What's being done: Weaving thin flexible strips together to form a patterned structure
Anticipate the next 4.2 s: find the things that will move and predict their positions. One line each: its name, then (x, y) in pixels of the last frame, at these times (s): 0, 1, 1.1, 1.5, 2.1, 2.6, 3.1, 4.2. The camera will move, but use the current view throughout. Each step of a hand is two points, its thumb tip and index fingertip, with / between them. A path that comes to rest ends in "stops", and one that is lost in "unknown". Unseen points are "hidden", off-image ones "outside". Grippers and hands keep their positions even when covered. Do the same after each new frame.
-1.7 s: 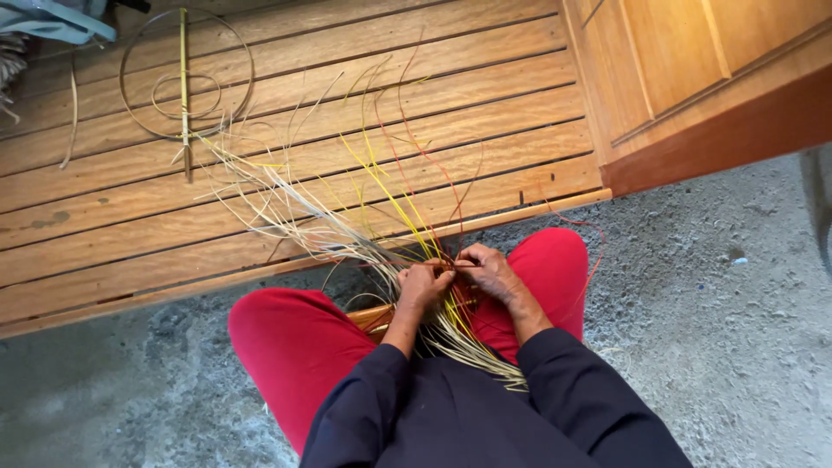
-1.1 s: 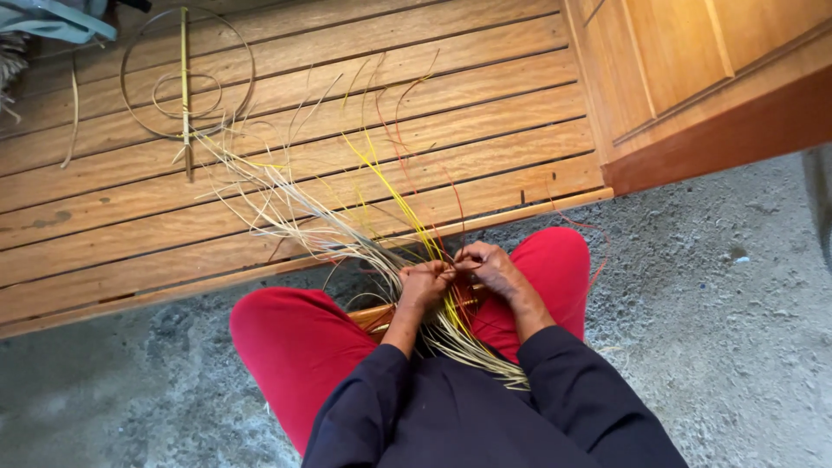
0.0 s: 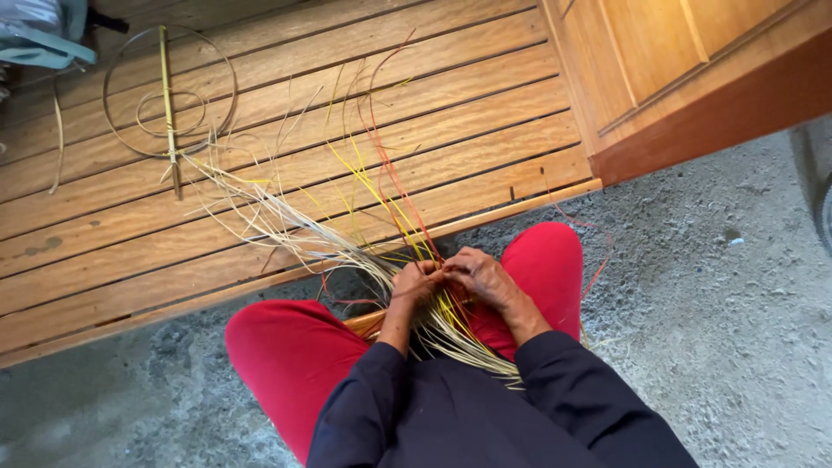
thin red weaving strip: (442, 268) (368, 406) (373, 408) (385, 422) (406, 353) (447, 260) (444, 264) (364, 271)
left hand: (453, 269)/(448, 274) (420, 276)/(415, 296) (426, 288)/(425, 303) (441, 275)/(441, 285) (463, 230)/(474, 222) (457, 241)/(440, 261) (459, 245)/(435, 251) (267, 269)/(263, 254)
right hand: (444, 274)/(440, 267) (369, 398)/(371, 393) (372, 401)/(373, 395) (380, 410)/(367, 409) (448, 255)/(448, 259) (449, 258)/(449, 264) (447, 266)/(445, 272) (451, 267)/(451, 260)

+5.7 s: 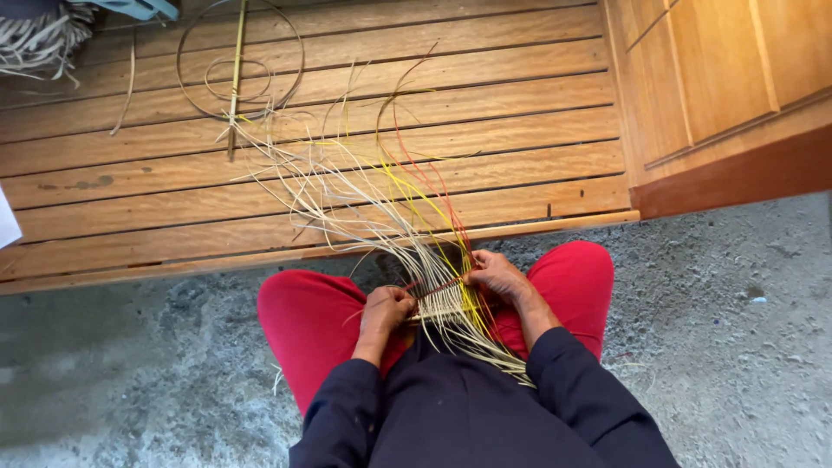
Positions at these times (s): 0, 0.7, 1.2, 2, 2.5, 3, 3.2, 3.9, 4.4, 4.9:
thin red weaving strip: (433, 290) (435, 288) (436, 287) (429, 289) (429, 287) (427, 286) (429, 291) (411, 298) stops
left hand: (413, 303)/(414, 305) (412, 303)/(415, 305) (412, 302)/(415, 301) (390, 296)/(398, 296) (384, 285)/(394, 291) (390, 292)/(383, 289) (395, 311)/(392, 310) (227, 324)/(222, 325) (195, 289)/(195, 289) (270, 354)/(272, 348)
right hand: (462, 281)/(459, 259) (490, 257)/(487, 251) (475, 264)/(475, 261) (480, 263)/(478, 266) stops

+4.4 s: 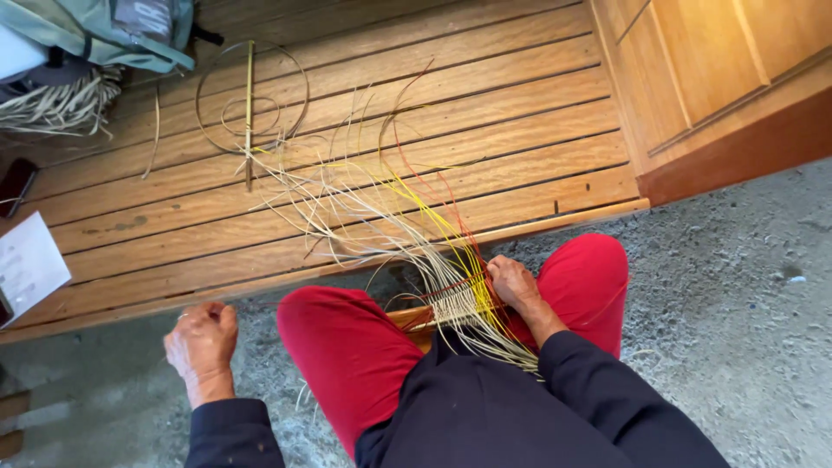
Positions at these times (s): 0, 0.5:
left hand: (222, 309)/(222, 309) (296, 368)/(298, 362)

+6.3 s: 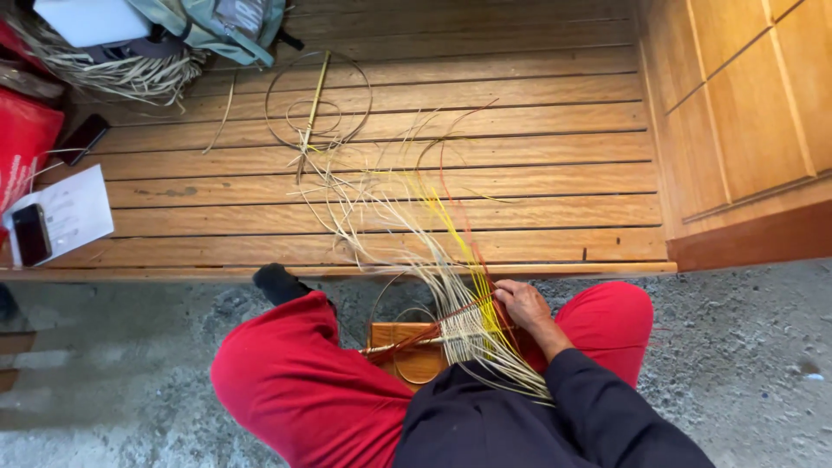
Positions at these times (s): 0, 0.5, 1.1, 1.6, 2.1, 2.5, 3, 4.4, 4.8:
woven panel with long cream, yellow and red strands: (468, 320) (472, 315) (479, 321) (483, 321) (486, 316) (487, 316) (489, 315) (480, 306) (485, 315)
thin red weaving strip: (433, 326) (436, 318) (449, 322) (463, 315) (472, 311) (474, 311) (477, 310) hidden hidden
right hand: (495, 290)/(492, 285) (504, 292)/(502, 291) (513, 297)/(508, 289) (524, 289)/(521, 284) (527, 303)/(518, 290) (527, 304)/(522, 292) (528, 306)/(531, 308) (435, 213)/(420, 208) (521, 311)/(521, 296)

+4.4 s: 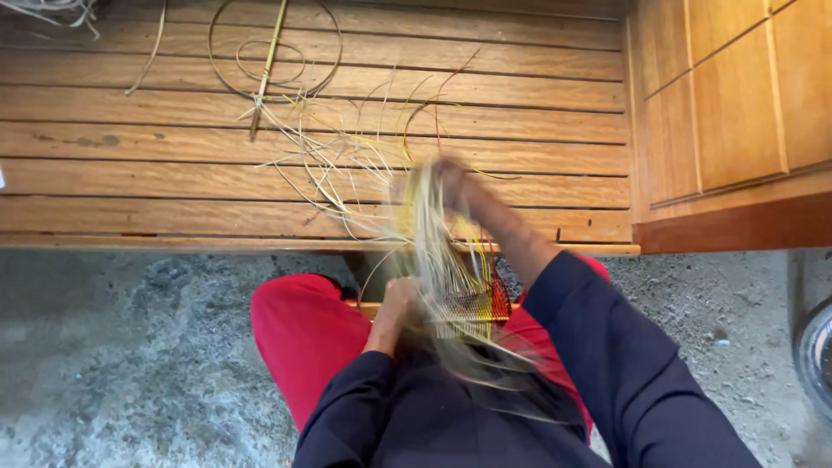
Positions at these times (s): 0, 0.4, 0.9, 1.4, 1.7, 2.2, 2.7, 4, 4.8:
right hand: (424, 194)/(407, 187) (498, 296)/(498, 280) (440, 306)/(444, 299) (435, 307)/(440, 302) (435, 308)/(441, 300) (435, 295)/(443, 290) (435, 311)/(442, 305) (442, 305)/(447, 303) (436, 299)/(445, 296)

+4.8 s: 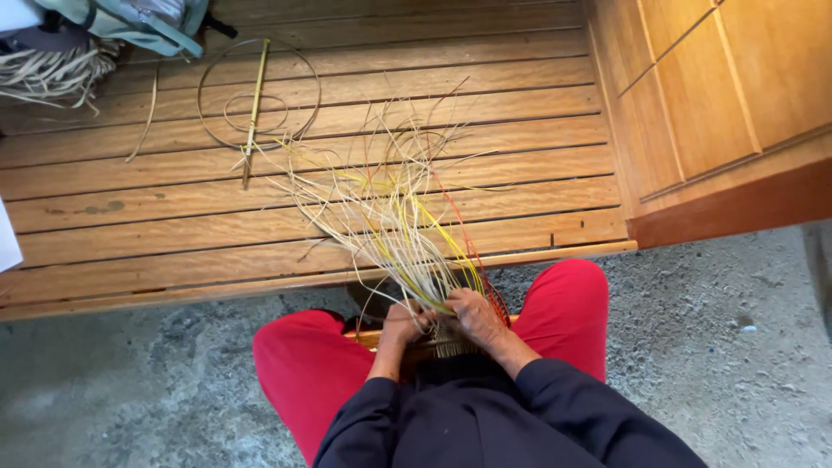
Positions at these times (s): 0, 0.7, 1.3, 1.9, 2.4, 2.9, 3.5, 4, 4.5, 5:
left hand: (433, 312)/(427, 312) (442, 313)/(439, 309) (443, 314)/(435, 309) (444, 310)/(436, 313) (443, 314)/(439, 314) (443, 319)/(435, 316) (442, 308)/(436, 310) (445, 312)/(439, 311) (451, 311)/(439, 314) (452, 311)/(448, 307)
right hand: (438, 319)/(446, 315) (442, 306)/(449, 301) (447, 307)/(451, 307) (455, 309)/(457, 315) (440, 312)/(453, 308) (442, 290)/(448, 295) (452, 306)/(457, 314) (440, 295)/(448, 290) (459, 303)/(457, 305) (445, 303)/(455, 298)

